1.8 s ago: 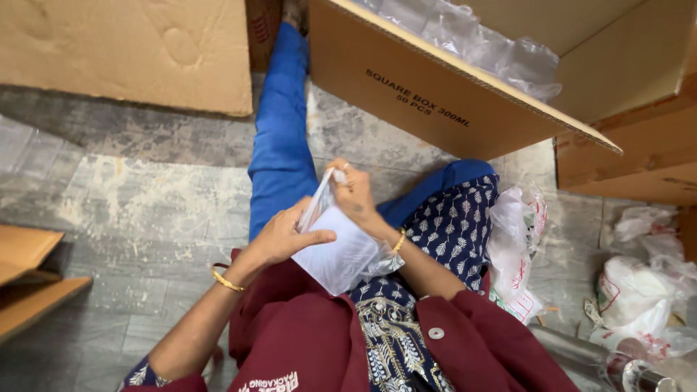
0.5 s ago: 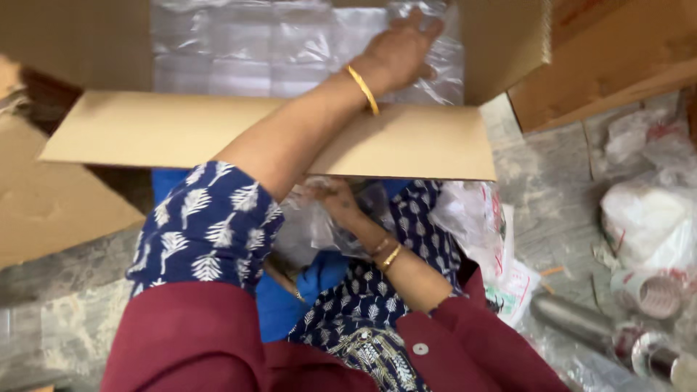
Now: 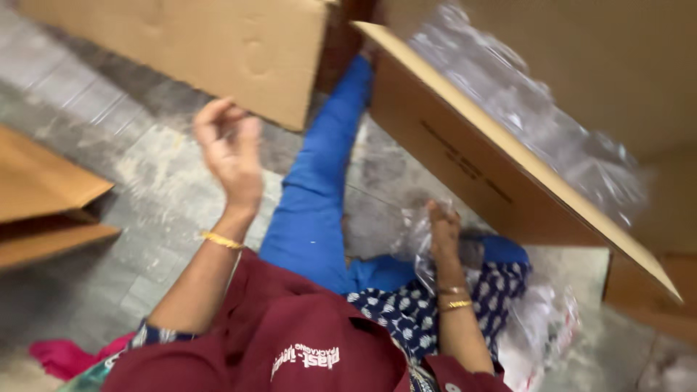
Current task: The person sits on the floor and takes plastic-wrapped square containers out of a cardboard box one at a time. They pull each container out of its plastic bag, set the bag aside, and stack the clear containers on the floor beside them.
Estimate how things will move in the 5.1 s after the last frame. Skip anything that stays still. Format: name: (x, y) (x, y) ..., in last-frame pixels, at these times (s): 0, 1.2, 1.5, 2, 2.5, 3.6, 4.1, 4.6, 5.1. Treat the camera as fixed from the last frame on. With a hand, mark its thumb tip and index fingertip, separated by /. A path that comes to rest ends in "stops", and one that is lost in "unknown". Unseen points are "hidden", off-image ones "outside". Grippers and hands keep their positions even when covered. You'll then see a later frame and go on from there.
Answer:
stack of clear containers: (71, 76) (85, 83) (103, 80) (141, 66) (118, 104) stops
clear square container: hidden hidden hidden hidden hidden hidden (188, 190) (173, 180) (282, 204)
bunch of clear plastic bags: (427, 242) (438, 244) (436, 245) (431, 242) (435, 243) (416, 249) (410, 262) (413, 256) (368, 251)
left hand: (254, 119)/(227, 103) (148, 124)/(66, 97) (163, 127)/(96, 99) (211, 137)/(152, 108) (249, 201)/(212, 182) (183, 173)/(94, 166) (223, 202)/(174, 171) (199, 199)/(144, 173) (297, 238)/(280, 186)
right hand: (429, 198)/(427, 203) (431, 207)/(433, 210) (431, 208)/(432, 213) (426, 204)/(427, 207) (428, 200)/(428, 202) (413, 208)/(412, 209) (390, 215)/(390, 218) (398, 210)/(399, 214) (353, 217)/(353, 215)

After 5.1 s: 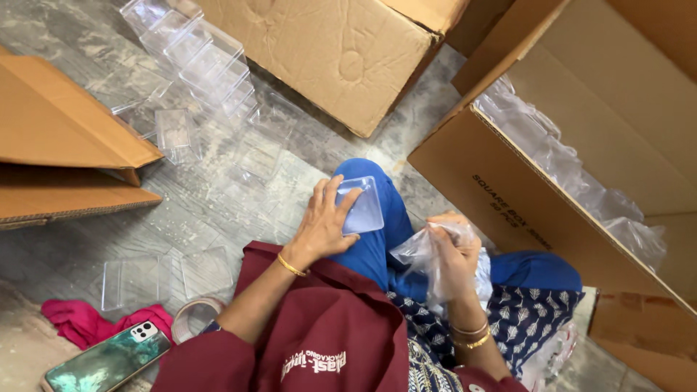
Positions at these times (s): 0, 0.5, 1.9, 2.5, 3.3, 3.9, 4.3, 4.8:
clear square container: (358, 205) (369, 217) (377, 218) (377, 218) (377, 218) (363, 233) (399, 261) (541, 166)
clear plastic bag: hidden hidden hidden (395, 294) (357, 271) (354, 251) (389, 267) (554, 162)
bunch of clear plastic bags: (444, 259) (423, 270) (413, 272) (426, 266) (395, 297) (390, 299) (398, 283) (407, 266)
left hand: (358, 239)/(360, 189) (389, 255)/(382, 213) (390, 221)/(385, 225) (412, 256)/(406, 248) (323, 245)/(315, 243) (322, 211)/(323, 214) (364, 209)/(373, 230) (526, 117)/(518, 124)
right hand: (434, 227)/(434, 226) (414, 228)/(421, 232) (433, 232)/(443, 233) (428, 240)/(423, 246) (398, 249)/(404, 258) (375, 231)/(374, 224) (387, 238)/(394, 221) (412, 229)/(418, 225)

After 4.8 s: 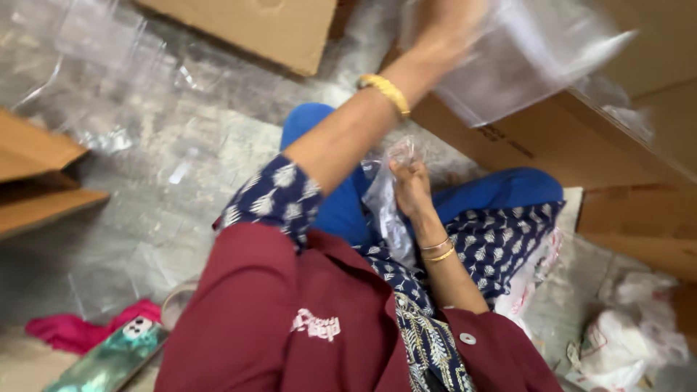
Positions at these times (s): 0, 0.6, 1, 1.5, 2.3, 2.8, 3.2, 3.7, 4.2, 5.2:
clear square container: (512, 60) (501, 28) (495, 10) stops
clear square container: hidden hidden (200, 108) (314, 156) (315, 153) (315, 153) (308, 149) (308, 182) (314, 185) (314, 180)
clear plastic bag: (528, 52) (510, 22) (500, 5) stops
clear plastic bag: hidden (415, 183) (414, 190) (413, 207) (384, 220) (344, 201) (331, 181) (326, 200) (327, 186) (323, 175)
bunch of clear plastic bags: (390, 201) (387, 201) (388, 197) hidden hidden (427, 203) (388, 196) (392, 217) (403, 215) (401, 212)
left hand: (491, 2)/(483, 15) outside (224, 101)/(154, 87) (316, 183)/(295, 127) (356, 194)/(358, 192) (291, 191)/(276, 182) (281, 169)/(280, 171) (265, 184)/(267, 189) (269, 180)/(272, 181) (273, 186)/(273, 182)
right hand: (389, 163)/(394, 157) (393, 163)/(388, 161) (396, 173)/(393, 158) (392, 181)/(397, 172) (406, 153)/(397, 164) (360, 173)/(371, 175) (340, 152)/(336, 152) (340, 178)/(331, 177) (345, 176)/(338, 175) (349, 174)/(343, 170)

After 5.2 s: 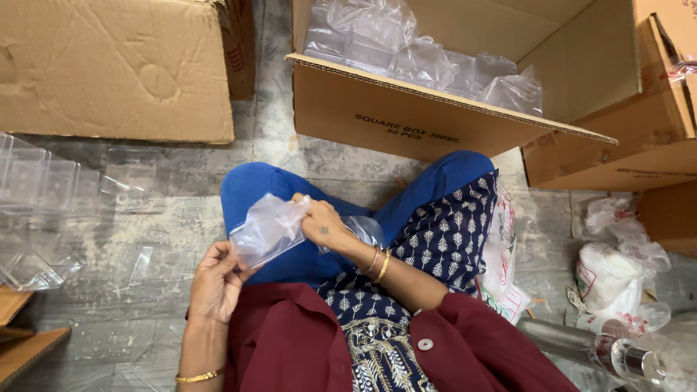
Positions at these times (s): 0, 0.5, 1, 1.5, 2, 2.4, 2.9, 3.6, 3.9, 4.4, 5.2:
clear square container: (265, 234) (279, 228) (277, 223) (285, 190) (360, 124) (437, 56) stops
clear square container: (44, 265) (44, 265) (44, 265) (44, 265) (22, 249) (112, 229) (255, 205) (248, 212) (248, 212) (248, 212) (264, 209)
clear plastic bag: (270, 226) (292, 222) (289, 220) (294, 184) (364, 121) (442, 51) stops
bunch of clear plastic bags: (362, 231) (360, 229) (354, 220) (340, 222) (398, 151) (468, 66) (364, 195) (323, 239) (329, 233) (328, 257) (293, 240)
left hand: (234, 252)/(232, 248) (242, 239)/(242, 241) (237, 232)/(237, 226) (281, 227)/(280, 222) (64, 235)/outside (152, 245)/(91, 244) (289, 243)/(270, 215) (304, 237)/(293, 234) (315, 243)/(305, 244) (304, 263)/(308, 271) (241, 233)/(242, 237)
right hand: (299, 214)/(294, 212) (303, 223)/(296, 206) (293, 216)/(297, 196) (336, 164)/(335, 165) outside (441, 55)/(464, 14) (357, 180)/(358, 175) (332, 217)/(351, 209) (335, 224)/(348, 203) (353, 197)/(353, 219) (296, 189)/(292, 192)

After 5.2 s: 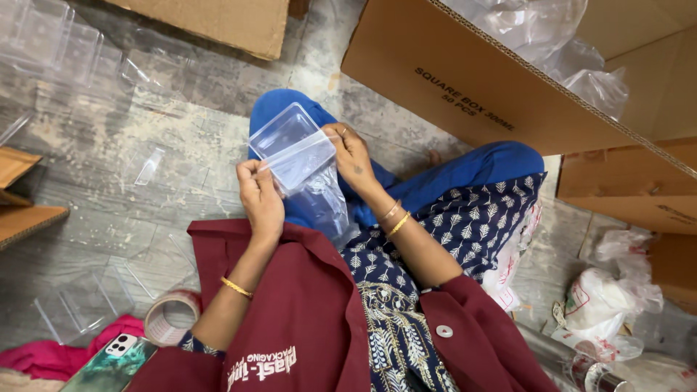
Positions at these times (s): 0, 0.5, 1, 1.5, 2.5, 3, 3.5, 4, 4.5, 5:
clear square container: outside outside outside outside outside outside outside outside (533, 7) (535, 34)
clear square container: (534, 27) (534, 27) (534, 27) (534, 27) (534, 27) (526, 42) (520, 54) (500, 21) stops
clear square container: (291, 145) (291, 166) (302, 181) (350, 234) (602, 11) (600, 52) (606, 56) stops
clear plastic bag: outside outside outside outside outside outside outside outside (540, 1) (541, 23)
clear plastic bag: (541, 22) (541, 22) (541, 22) (541, 22) (541, 22) (533, 37) (526, 49) (506, 11) stops
bunch of clear plastic bags: (314, 185) (302, 185) (308, 191) (347, 216) (608, 8) (606, 49) (612, 46) stops
left hand: (262, 163)/(261, 167) (247, 145)/(249, 151) (261, 149)/(281, 163) (304, 195)/(312, 199) outside (561, 59)/(553, 20) (534, 35)/(495, 14) (435, 21)/outside (539, 33)/outside (525, 94)/(557, 54)
right hand: (328, 133)/(322, 135) (316, 129)/(317, 137) (315, 142)/(316, 146) (332, 150)/(325, 149) (358, 155)/(367, 131) (345, 163)/(354, 137) (342, 168)/(346, 146) (341, 174)/(343, 151) (341, 175)/(345, 152) (350, 165)/(354, 146)

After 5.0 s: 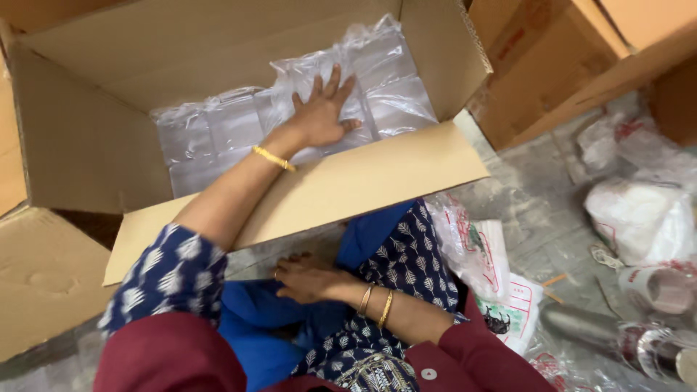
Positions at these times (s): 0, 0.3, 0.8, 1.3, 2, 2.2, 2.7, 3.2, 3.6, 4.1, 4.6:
clear square container: hidden hidden hidden hidden outside outside outside (186, 386) stops
left hand: (359, 127)/(354, 76) (299, 214)/(296, 161) (176, 322)/(152, 301) outside outside outside outside/(183, 368) outside outside outside (193, 380)/(149, 377)
right hand: (280, 296)/(275, 275) (412, 233)/(409, 231) (447, 237)/(448, 215) (459, 174)/(465, 160) (312, 248)/(307, 250) (290, 274)/(282, 273) outside (232, 388)/(177, 373) (222, 388)/(182, 372) (233, 379)/(207, 365) (241, 375)/(218, 361)

